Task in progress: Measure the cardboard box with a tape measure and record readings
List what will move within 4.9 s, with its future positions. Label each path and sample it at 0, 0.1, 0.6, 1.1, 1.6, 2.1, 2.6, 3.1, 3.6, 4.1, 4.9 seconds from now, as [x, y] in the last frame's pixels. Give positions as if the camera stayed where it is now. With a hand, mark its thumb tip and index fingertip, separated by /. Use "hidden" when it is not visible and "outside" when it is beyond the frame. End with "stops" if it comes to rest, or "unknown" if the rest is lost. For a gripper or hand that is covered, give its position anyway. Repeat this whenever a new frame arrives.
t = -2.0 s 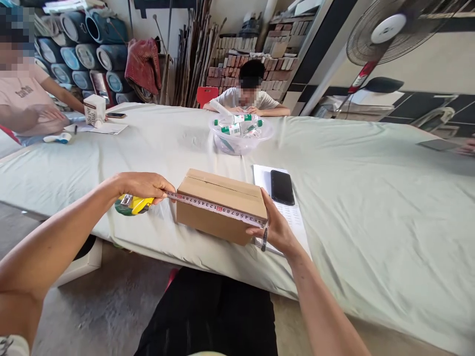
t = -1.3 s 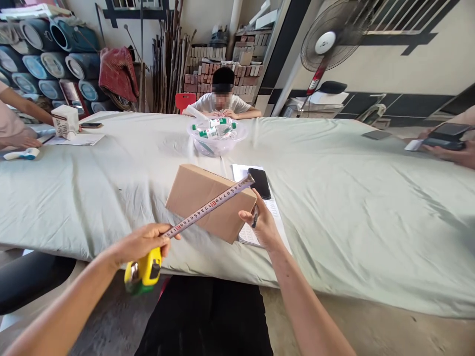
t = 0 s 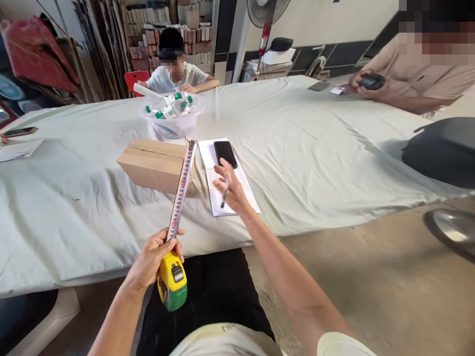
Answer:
yellow and green tape measure: [172, 282] [183, 278] [241, 257] [239, 256] stops
pen: [224, 196] [258, 193] [287, 221] stops
left hand: [179, 239]/[183, 233] [192, 236]/[194, 230] [248, 224]/[247, 217] [247, 223]/[245, 220] [246, 224]/[245, 220] [245, 224]/[244, 220] [246, 225]/[244, 219] [246, 225]/[244, 221] [247, 225]/[244, 220] stops
right hand: [213, 183]/[220, 159] [246, 181]/[242, 165] [260, 210]/[258, 208] [257, 213]/[256, 217] stops

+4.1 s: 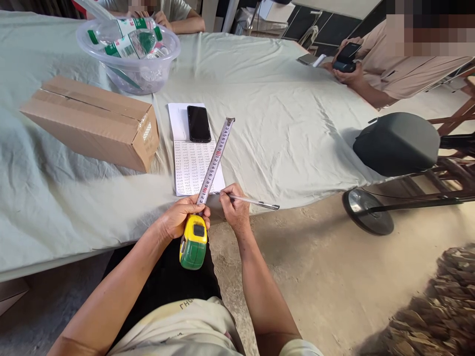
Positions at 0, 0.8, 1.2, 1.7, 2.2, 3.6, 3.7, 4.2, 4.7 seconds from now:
yellow and green tape measure: [194, 242] [193, 242] [193, 242] [189, 245] [181, 246] [176, 250] [177, 249] [176, 251] [175, 257]
pen: [247, 200] [248, 200] [248, 200] [265, 203] [264, 203] [234, 160] [232, 158] [221, 154] [221, 154]
left hand: [208, 208]/[207, 201] [208, 208]/[210, 199] [208, 208]/[208, 201] [205, 210]/[211, 202] [195, 207]/[197, 205] [191, 205]/[193, 202] [191, 205]/[193, 202] [191, 208]/[193, 204] [191, 220]/[190, 218]
right hand: [223, 193]/[222, 199] [224, 192]/[223, 198] [225, 193]/[224, 199] [240, 189]/[235, 193] [238, 187]/[234, 192] unknown

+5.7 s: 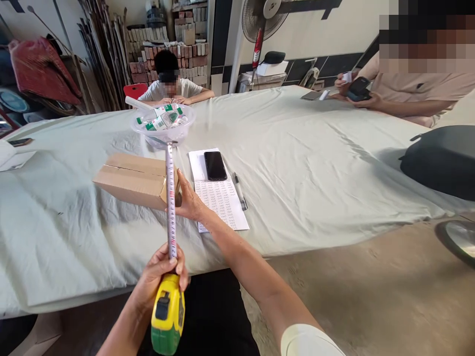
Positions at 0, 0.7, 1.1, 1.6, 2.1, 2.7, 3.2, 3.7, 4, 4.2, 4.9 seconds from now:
brown cardboard box: [138, 180] [135, 199] [136, 200] [140, 189] [142, 206] [144, 212] [145, 197] [160, 168] [160, 167] [152, 180] [142, 183]
yellow and green tape measure: [168, 313] [129, 341] [134, 337] [146, 324] [63, 313] [7, 272] [98, 295] [161, 279] [164, 277] [162, 292] [204, 270]
left hand: [179, 260]/[178, 259] [141, 280]/[142, 277] [141, 276]/[145, 275] [147, 269]/[151, 268] [104, 258]/[102, 274] [75, 232]/[62, 244] [124, 245]/[128, 246] [166, 234]/[168, 233] [166, 233]/[169, 232] [166, 241]/[167, 240] [209, 224]/[209, 220]
right hand: [166, 213]/[179, 170] [176, 213]/[176, 177] [176, 213]/[176, 178] [177, 212]/[181, 174] [183, 208]/[174, 184] [184, 212]/[172, 185] [185, 202]/[181, 173] [194, 184]/[196, 163] [193, 182]/[197, 162] [179, 202]/[189, 167] [239, 183]/[239, 175]

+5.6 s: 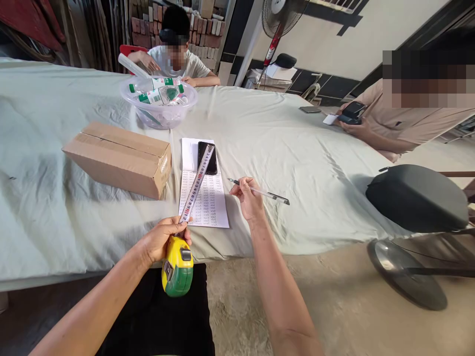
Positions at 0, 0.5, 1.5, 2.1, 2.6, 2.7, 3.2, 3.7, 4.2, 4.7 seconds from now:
yellow and green tape measure: [177, 267] [177, 270] [198, 236] stops
pen: [259, 192] [247, 203] stops
left hand: [189, 225]/[193, 221] [189, 220]/[196, 216] [215, 204]/[221, 202] [216, 205]/[219, 203] [215, 205]/[216, 207] [215, 205]/[216, 207] [215, 206]/[217, 209] stops
right hand: [241, 181]/[240, 183] [232, 190]/[228, 194] [230, 195]/[229, 199] [229, 194]/[228, 199] [230, 195]/[229, 199] [230, 195]/[229, 199] [231, 195]/[230, 199] stops

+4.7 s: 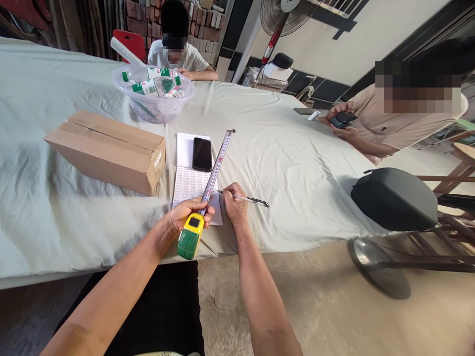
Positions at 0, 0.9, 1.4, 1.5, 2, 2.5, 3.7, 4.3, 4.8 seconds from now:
brown cardboard box: [108, 151] [108, 151] [108, 151] [108, 151] [108, 151] [105, 163] [117, 193] [122, 204] [132, 182]
yellow and green tape measure: [191, 236] [190, 239] [145, 280] [115, 291] [72, 303] [73, 315] outside outside outside
pen: [243, 198] [244, 197] [200, 177] stops
left hand: [210, 204]/[211, 210] [209, 207]/[217, 202] [176, 239]/[187, 238] [151, 242]/[159, 243] [96, 246]/[105, 246] [99, 248]/[109, 250] [49, 280]/[33, 310] outside [57, 258]/[72, 265]
right hand: [228, 192]/[227, 197] [235, 186]/[235, 183] [230, 189]/[240, 173] [230, 188]/[238, 174] [174, 190]/[206, 149] [138, 195]/[165, 148] [157, 214]/[169, 160] [160, 229]/[170, 172] [162, 206]/[182, 167]

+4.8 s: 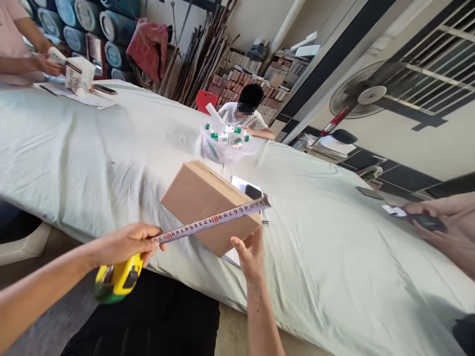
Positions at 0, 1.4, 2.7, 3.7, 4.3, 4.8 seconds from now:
brown cardboard box: [212, 206] [200, 181] stops
yellow and green tape measure: [119, 277] [183, 283] [231, 277] stops
pen: [265, 222] [265, 222] [303, 261] [299, 259] stops
left hand: [163, 242]/[164, 252] [209, 242]/[209, 244] [260, 255]/[259, 251] stops
right hand: [233, 236]/[252, 210] [268, 219]/[261, 208] [274, 247]/[270, 245] stops

